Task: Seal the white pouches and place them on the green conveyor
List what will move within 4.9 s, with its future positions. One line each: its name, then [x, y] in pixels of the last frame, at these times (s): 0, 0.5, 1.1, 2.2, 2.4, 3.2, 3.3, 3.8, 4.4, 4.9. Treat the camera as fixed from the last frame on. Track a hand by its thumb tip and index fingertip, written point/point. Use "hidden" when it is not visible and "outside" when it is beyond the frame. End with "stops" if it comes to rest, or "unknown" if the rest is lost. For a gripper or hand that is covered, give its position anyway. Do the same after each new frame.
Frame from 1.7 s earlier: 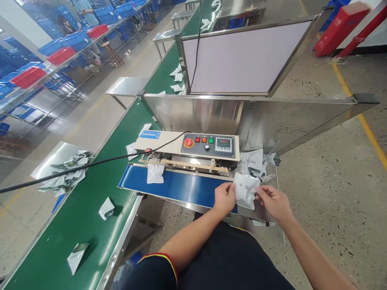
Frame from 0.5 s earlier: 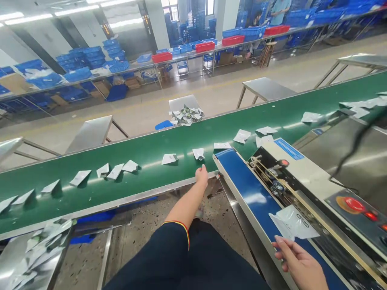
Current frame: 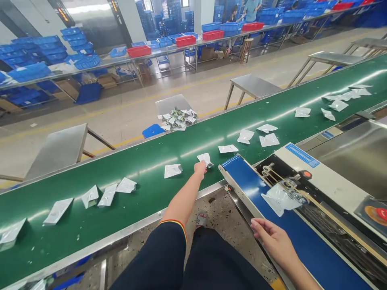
white pouch: [205, 160] [239, 184] outside outside [378, 205] [378, 205] [378, 205] [378, 205] [378, 205] hidden
white pouch: [173, 171] [173, 171] [173, 171] [173, 171] [173, 171] [223, 147] [269, 162] outside outside [381, 268]
right hand: [250, 220]/[249, 222] [265, 246]/[258, 250] [328, 266]/[312, 249] outside unknown

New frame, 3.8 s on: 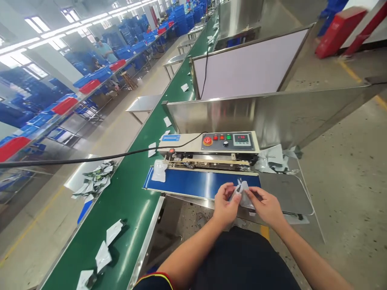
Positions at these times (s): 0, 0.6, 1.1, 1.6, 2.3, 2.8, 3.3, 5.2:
white pouch: [243, 192] [259, 178] [225, 174] [198, 172] [198, 172] [198, 172] hidden hidden
white pouch: hidden hidden [276, 160] [281, 172] [244, 176] [212, 173] [212, 173] hidden
white pouch: hidden hidden hidden hidden hidden [283, 157] [278, 180] [172, 171]
left hand: [237, 190]/[235, 186] [248, 169]/[249, 177] [231, 177]/[232, 177] [271, 173]/[276, 178] [233, 170]/[234, 174] [257, 175]/[256, 170] [269, 175]/[273, 182] [254, 175]/[259, 184]
right hand: [245, 190]/[245, 191] [263, 171]/[265, 176] [280, 158]/[279, 160] [296, 167]/[288, 176] [267, 166]/[267, 168] [290, 151]/[288, 155] [284, 179]/[284, 184] [276, 175]/[279, 181]

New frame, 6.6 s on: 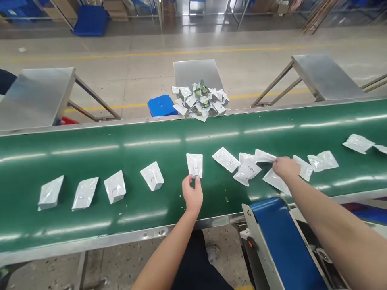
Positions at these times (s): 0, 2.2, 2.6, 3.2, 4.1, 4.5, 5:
bunch of white pouches: [264, 156] hidden outside outside stops

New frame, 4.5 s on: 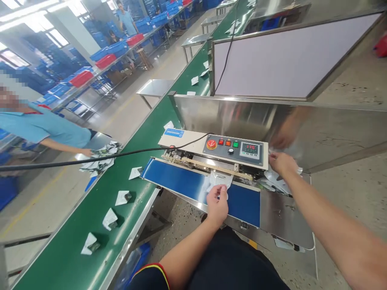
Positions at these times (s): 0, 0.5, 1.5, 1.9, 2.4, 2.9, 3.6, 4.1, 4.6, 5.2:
white pouch: [220, 182] [152, 156] [152, 156] [152, 156] hidden hidden hidden hidden hidden hidden
white pouch: [273, 159] [276, 209] [167, 162] [167, 162] [167, 162] [167, 162] [167, 162] [167, 162] hidden hidden
white pouch: hidden hidden [283, 178] [277, 207] [257, 197] [232, 170] stops
white pouch: hidden hidden hidden hidden [113, 210] [113, 210] [113, 210] [122, 189] [132, 176] [116, 198]
white pouch: hidden hidden hidden hidden [129, 191] [129, 191] [129, 191] [131, 181] [137, 173] [117, 199]
small bunch of white pouches: hidden hidden hidden hidden hidden [143, 172] [143, 172] [143, 164] [123, 163] [152, 200]
left hand: [223, 187]/[225, 187] [273, 200]/[273, 196] [257, 191]/[258, 183] [276, 200]/[279, 205] [254, 182]/[249, 192] [184, 186]/[187, 186] [138, 206]/[144, 208] [140, 187]/[144, 188] [148, 173]/[150, 174] [133, 194]/[135, 195]
right hand: [269, 156]/[268, 156] [292, 208]/[289, 208] [294, 175]/[287, 173] [303, 203]/[295, 199] [269, 194]/[268, 198] [223, 205]/[228, 209] [161, 149]/[164, 147] [154, 158]/[157, 157] [136, 160]/[138, 160] [161, 190]/[167, 194]

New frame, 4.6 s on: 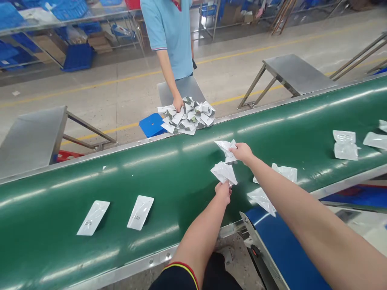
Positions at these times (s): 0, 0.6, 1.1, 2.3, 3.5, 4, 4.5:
white pouch: [221, 172] [243, 228] hidden outside outside [248, 174] [248, 174]
white pouch: [229, 174] [276, 287] hidden hidden hidden hidden hidden
small bunch of white pouches: [227, 149] outside hidden outside outside stops
left hand: [230, 177]/[228, 179] [256, 248]/[250, 244] unknown
right hand: [231, 150]/[233, 153] outside unknown

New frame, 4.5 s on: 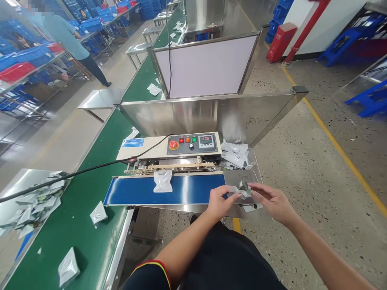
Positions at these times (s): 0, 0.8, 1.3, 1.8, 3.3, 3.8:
white pouch: [241, 192] [210, 182] [180, 190] [180, 190] [180, 190] hidden
white pouch: [68, 267] [68, 267] [68, 267] [71, 266] [227, 207] [221, 180]
white pouch: [99, 213] [99, 213] [99, 213] [106, 203] [247, 204] [247, 204]
left hand: [241, 193]/[240, 196] [207, 172]/[208, 179] [101, 239]/[102, 238] [95, 251]/[98, 253] [220, 185]/[222, 185] [217, 172]/[216, 177]
right hand: [252, 190]/[246, 185] [219, 176]/[222, 178] [183, 213]/[190, 212] [112, 203]/[114, 202] [234, 194]/[233, 195] [230, 173]/[232, 177]

